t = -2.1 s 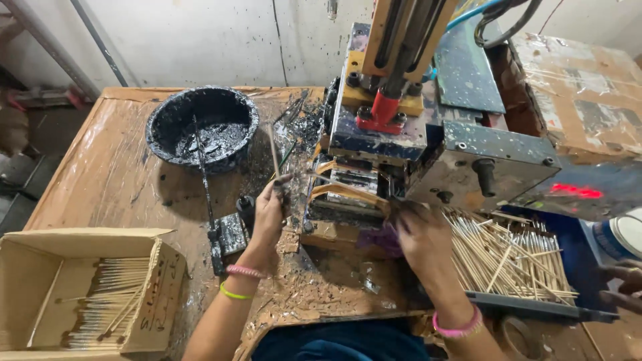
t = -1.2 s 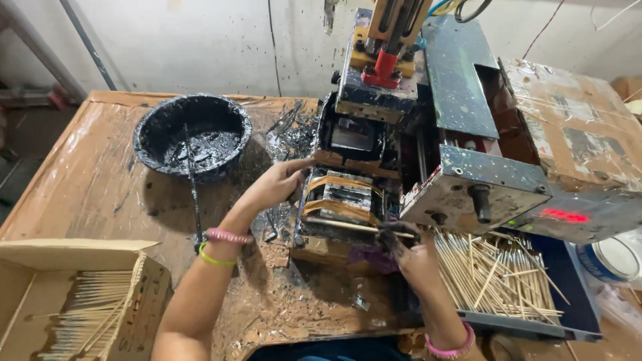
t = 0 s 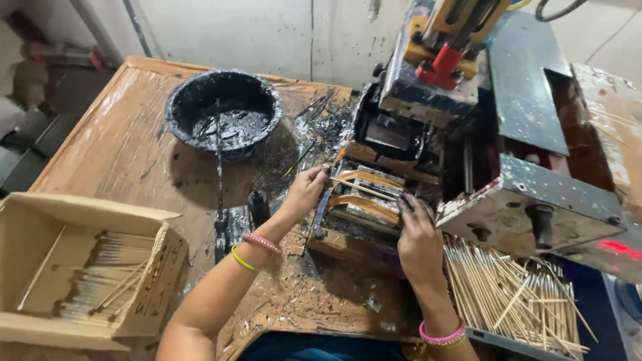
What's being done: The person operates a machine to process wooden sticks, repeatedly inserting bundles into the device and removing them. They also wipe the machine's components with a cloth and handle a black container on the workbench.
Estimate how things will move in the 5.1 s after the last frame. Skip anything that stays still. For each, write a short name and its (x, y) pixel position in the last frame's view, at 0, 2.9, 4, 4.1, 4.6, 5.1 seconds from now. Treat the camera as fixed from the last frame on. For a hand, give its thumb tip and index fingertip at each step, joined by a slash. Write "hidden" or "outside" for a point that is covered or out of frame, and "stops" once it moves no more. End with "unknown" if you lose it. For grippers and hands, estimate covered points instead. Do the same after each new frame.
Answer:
bundle of wooden brush sticks: hidden hidden (297, 204) (295, 164) (316, 141) (291, 176)
thin wooden brush stick: hidden hidden (370, 245) (368, 209) (374, 187) hidden
right hand: (408, 223)/(401, 200) (403, 286)/(403, 264) (406, 254)/(400, 242) (411, 229)/(399, 212) (421, 219)/(414, 200) (438, 252)/(439, 238)

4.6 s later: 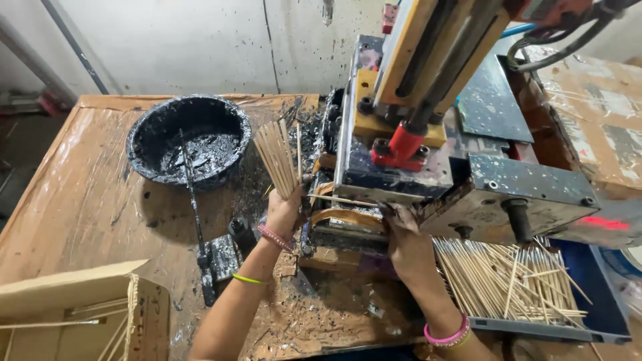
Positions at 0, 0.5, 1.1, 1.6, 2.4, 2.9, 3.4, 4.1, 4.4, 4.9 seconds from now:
bundle of wooden brush sticks: (278, 160) (258, 201) (302, 236) (275, 165) (261, 271) (286, 235) (282, 164) (239, 225) (259, 272) (280, 293)
thin wooden brush stick: hidden hidden (373, 283) (347, 205) hidden hidden hidden hidden hidden hidden
thin wooden brush stick: hidden hidden hidden hidden hidden (354, 267) (347, 202) (350, 259) (383, 304) (394, 315)
left hand: (300, 188)/(303, 190) (274, 229)/(279, 226) (311, 266)/(321, 255) (296, 194)/(299, 194) (271, 287)/(274, 271) (299, 263)/(306, 258) (302, 190)/(303, 197) (281, 249)/(281, 240) (302, 295)/(294, 276) (315, 312)/(295, 282)
right hand: (395, 229)/(385, 210) (417, 260)/(415, 246) (415, 291)/(410, 280) (393, 236)/(385, 218) (463, 304)/(469, 289) (396, 271)/(390, 259) (393, 230)/(384, 211) (490, 264)/(490, 246) (520, 237)/(510, 232) (520, 229)/(505, 213)

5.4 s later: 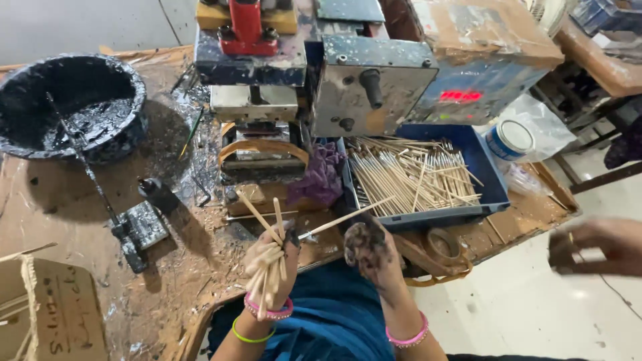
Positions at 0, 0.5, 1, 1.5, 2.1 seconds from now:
bundle of wooden brush sticks: (267, 266) (294, 311) (293, 308) (206, 273) (147, 279)
thin wooden brush stick: (263, 215) (263, 215) (263, 215) (263, 215) (258, 233)
thin wooden brush stick: (346, 218) (356, 236) (358, 235) (311, 235) (231, 249)
left hand: (288, 238)/(285, 226) (304, 260)/(295, 257) (305, 258)/(298, 254) (253, 264)/(246, 256) (179, 282)/(176, 275)
right hand: (382, 227)/(361, 217) (362, 245)/(355, 232) (363, 244)/(356, 232) (335, 234)/(328, 223) (284, 233)/(281, 224)

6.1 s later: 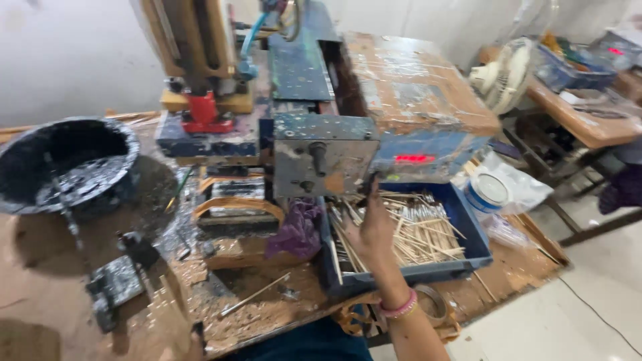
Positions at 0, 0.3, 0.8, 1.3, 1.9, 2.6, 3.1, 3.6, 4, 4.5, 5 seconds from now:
bundle of wooden brush sticks: (171, 316) (177, 306) (182, 303) (184, 302) (182, 307) (180, 304) (182, 299) (183, 297) stops
left hand: (195, 335)/(189, 327) (192, 322)/(191, 323) (190, 316)/(189, 312) (193, 315)/(189, 309) (191, 319)/(184, 306) (191, 316)/(188, 310) (190, 312)/(188, 306) (190, 311)/(187, 306) (190, 310)/(185, 303) stops
right hand: (345, 213)/(381, 176) (349, 210)/(366, 181) (196, 191)/(217, 150) (162, 169)/(186, 130) (175, 153)/(207, 111) (148, 277)/(114, 248) (275, 300)/(277, 299) (318, 308)/(315, 287) (320, 301)/(319, 293) (318, 298)/(318, 288) (321, 288)/(322, 279)

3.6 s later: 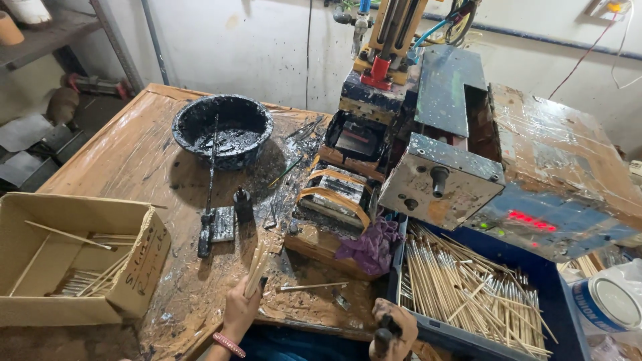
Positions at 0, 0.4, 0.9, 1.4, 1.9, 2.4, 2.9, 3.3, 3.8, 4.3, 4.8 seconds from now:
bundle of wooden brush sticks: (257, 269) (257, 268) (258, 268) (258, 266) (262, 260) (262, 261) (244, 257) (225, 241) (255, 252) stops
left hand: (259, 283)/(257, 278) (259, 282)/(256, 274) (260, 282)/(258, 276) (260, 279)/(258, 273) (261, 279)/(259, 273) (263, 278)/(260, 268) (253, 276)/(251, 274) (238, 262)/(236, 260) (254, 279)/(256, 267) (260, 273)/(257, 276) (260, 276)/(258, 277)
right hand: (381, 328)/(379, 309) (384, 324)/(380, 317) (381, 320)/(380, 313) (382, 315)/(384, 308) (389, 314)/(387, 305) unknown

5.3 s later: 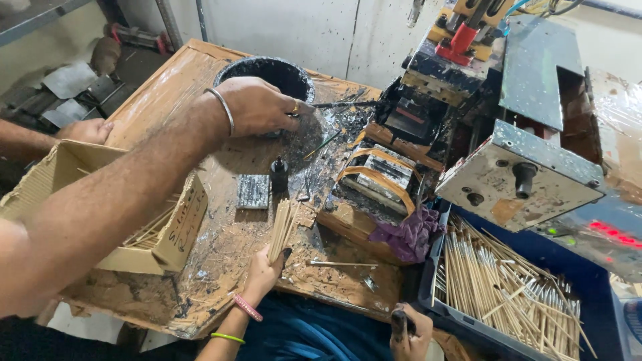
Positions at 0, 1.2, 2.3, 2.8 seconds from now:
right hand: (397, 313)/(399, 308) (383, 316)/(383, 314) (371, 314)/(372, 310) (373, 313)/(371, 311)

